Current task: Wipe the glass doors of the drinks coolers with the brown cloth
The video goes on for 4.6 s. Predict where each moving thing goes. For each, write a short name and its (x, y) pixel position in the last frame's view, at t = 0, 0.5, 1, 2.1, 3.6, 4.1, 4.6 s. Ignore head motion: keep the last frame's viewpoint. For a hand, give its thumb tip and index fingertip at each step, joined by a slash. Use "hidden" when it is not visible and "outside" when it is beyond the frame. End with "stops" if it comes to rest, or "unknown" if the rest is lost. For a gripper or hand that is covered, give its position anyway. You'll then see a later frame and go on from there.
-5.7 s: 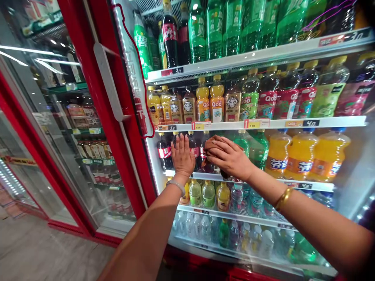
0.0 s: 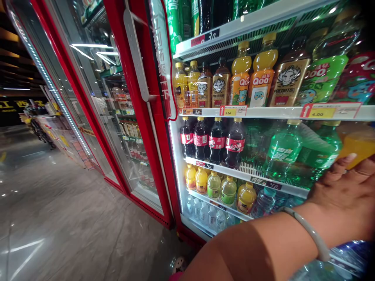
brown cloth: hidden hidden hidden outside (320, 226) (284, 215) (248, 202)

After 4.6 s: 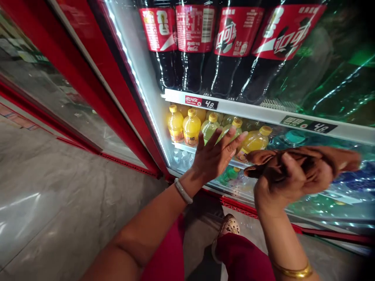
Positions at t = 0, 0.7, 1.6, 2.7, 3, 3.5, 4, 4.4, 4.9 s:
brown cloth: (277, 156) (215, 142) (184, 134) (238, 150) (284, 150) (329, 160) outside outside hidden
left hand: (230, 151)/(245, 136) (192, 145)/(198, 128) (172, 144)/(164, 128) (216, 160)/(220, 140) (230, 167)/(242, 146) (256, 172)/(276, 150) (287, 156)/(333, 120) (304, 138)/outside (359, 115)/outside

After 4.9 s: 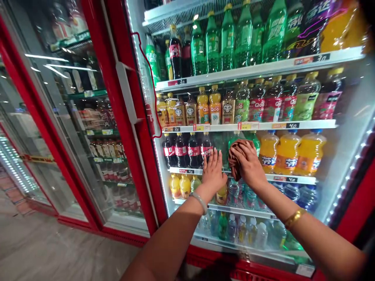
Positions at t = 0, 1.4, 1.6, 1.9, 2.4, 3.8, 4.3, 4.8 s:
brown cloth: (238, 157) (201, 134) (197, 155) (178, 133) (166, 132) (116, 32) outside outside
left hand: (223, 174)/(220, 153) (202, 150)/(196, 133) (198, 169)/(192, 149) (179, 145)/(171, 128) (162, 146)/(156, 128) (123, 67)/(112, 33) outside outside
right hand: (237, 161)/(231, 150) (201, 144)/(194, 132) (198, 165)/(190, 155) (180, 141)/(172, 133) (165, 144)/(155, 141) (116, 52)/(102, 33) outside outside

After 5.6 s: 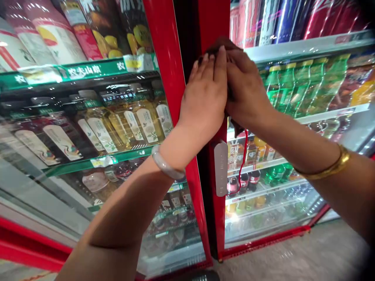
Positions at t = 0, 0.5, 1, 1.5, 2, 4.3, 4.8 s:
brown cloth: (226, 59) (227, 149) (227, 172) (228, 182) (229, 183) hidden hidden
left hand: (214, 93)/(225, 57) (224, 176)/(225, 153) (223, 196)/(226, 180) (223, 192)/(213, 172) (221, 193)/(214, 177) unknown
right hand: (214, 89)/(209, 68) (227, 172)/(221, 155) (225, 191)/(223, 181) (230, 189)/(228, 174) (225, 184)/(225, 169) unknown

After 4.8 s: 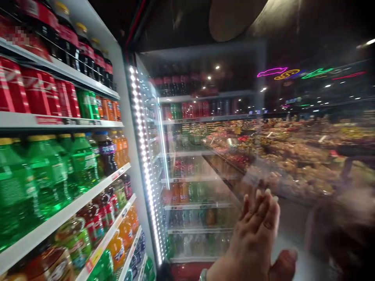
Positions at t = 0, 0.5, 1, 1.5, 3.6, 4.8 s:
brown cloth: hidden (282, 194) (263, 173) (258, 138) (236, 40) (204, 64)
red-framed glass door of the Coca-Cola cooler: (252, 164) (233, 149) (212, 143) (205, 144) (219, 138) (219, 138)
left hand: (290, 260)/(274, 206) (261, 211)/(263, 180) (254, 196)/(249, 163) (247, 161)/(238, 131) (206, 76)/(197, 50) (191, 78)/(187, 56)

